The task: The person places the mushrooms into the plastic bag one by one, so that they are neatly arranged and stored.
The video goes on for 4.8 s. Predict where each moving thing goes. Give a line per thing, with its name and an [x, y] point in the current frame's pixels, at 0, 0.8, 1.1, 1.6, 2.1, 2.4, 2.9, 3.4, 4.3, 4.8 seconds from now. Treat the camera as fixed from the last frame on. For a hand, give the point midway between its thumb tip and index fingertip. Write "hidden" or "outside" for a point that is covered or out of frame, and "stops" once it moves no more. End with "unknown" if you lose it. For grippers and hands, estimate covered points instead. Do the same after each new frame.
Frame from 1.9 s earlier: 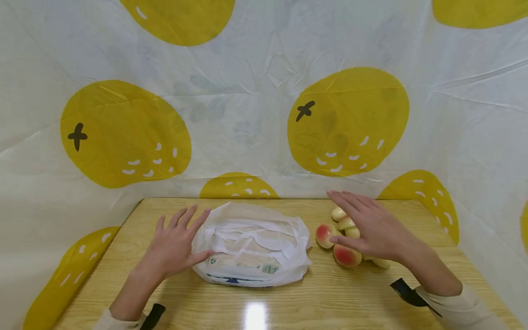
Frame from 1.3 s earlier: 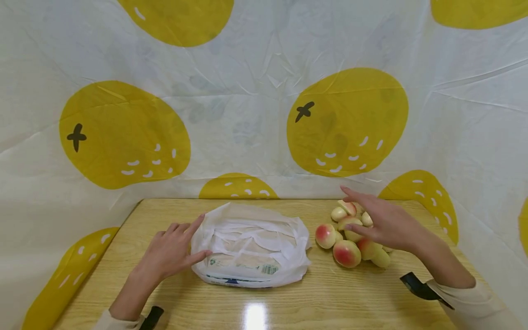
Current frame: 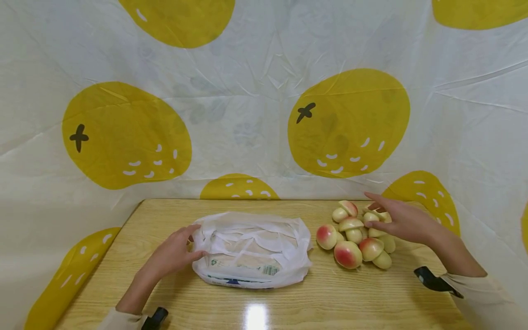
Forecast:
cream mushroom with red-tinged cap: [371, 215] [371, 215] [371, 215] [371, 215] [371, 215] [370, 214] [370, 212] [370, 212] [372, 208] [368, 205]
right hand: [372, 211] [381, 211] [383, 210] [378, 212] [375, 210] [375, 209] [373, 210] [372, 210] [373, 205] [370, 202]

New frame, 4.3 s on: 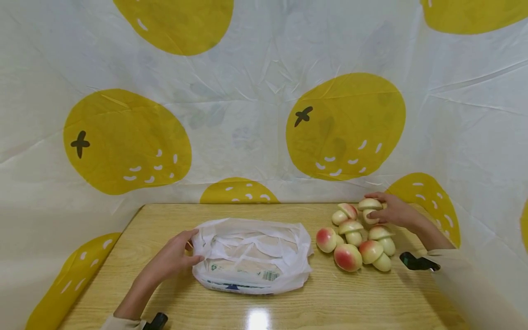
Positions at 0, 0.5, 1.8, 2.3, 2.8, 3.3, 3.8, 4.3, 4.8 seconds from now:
cream mushroom with red-tinged cap: [370, 210] [366, 207] [334, 207] [321, 207] [306, 208] [292, 212] [280, 216] [267, 218] [253, 220]
right hand: [372, 207] [368, 204] [337, 204] [322, 205] [307, 208] [292, 212] [280, 216] [267, 218] [253, 221]

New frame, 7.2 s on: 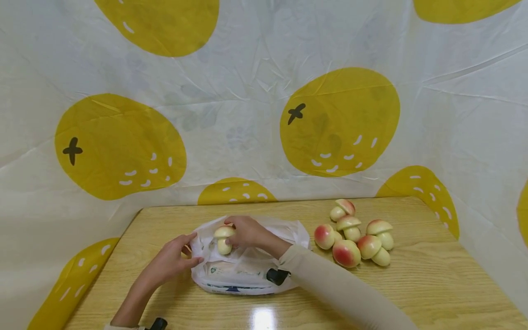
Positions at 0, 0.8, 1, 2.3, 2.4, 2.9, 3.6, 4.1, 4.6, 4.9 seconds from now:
right hand: [229, 234] [270, 217] [281, 215] [341, 199] [343, 199] [347, 202] [343, 205] stops

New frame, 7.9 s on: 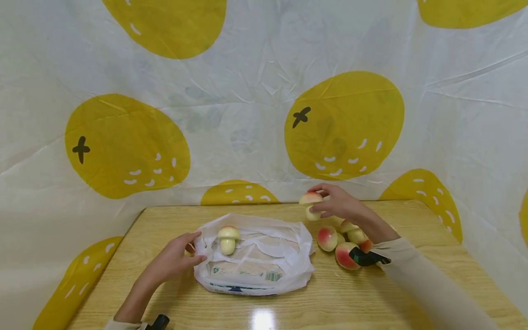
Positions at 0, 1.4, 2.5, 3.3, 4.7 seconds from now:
cream mushroom with red-tinged cap: [312, 205] [269, 222] [254, 234] [253, 237] [250, 239]
right hand: [314, 201] [269, 220] [254, 233] [254, 236] [262, 232]

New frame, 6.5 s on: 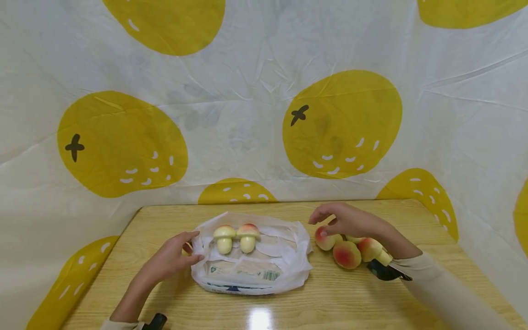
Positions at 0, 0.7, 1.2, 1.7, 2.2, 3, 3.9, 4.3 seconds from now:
cream mushroom with red-tinged cap: [328, 238] [328, 238] [326, 234] [325, 234] [322, 232] [319, 230] [310, 221] [303, 218]
right hand: [321, 231] [332, 235] [327, 233] [329, 232] [324, 230] [320, 229] [311, 218] [303, 214]

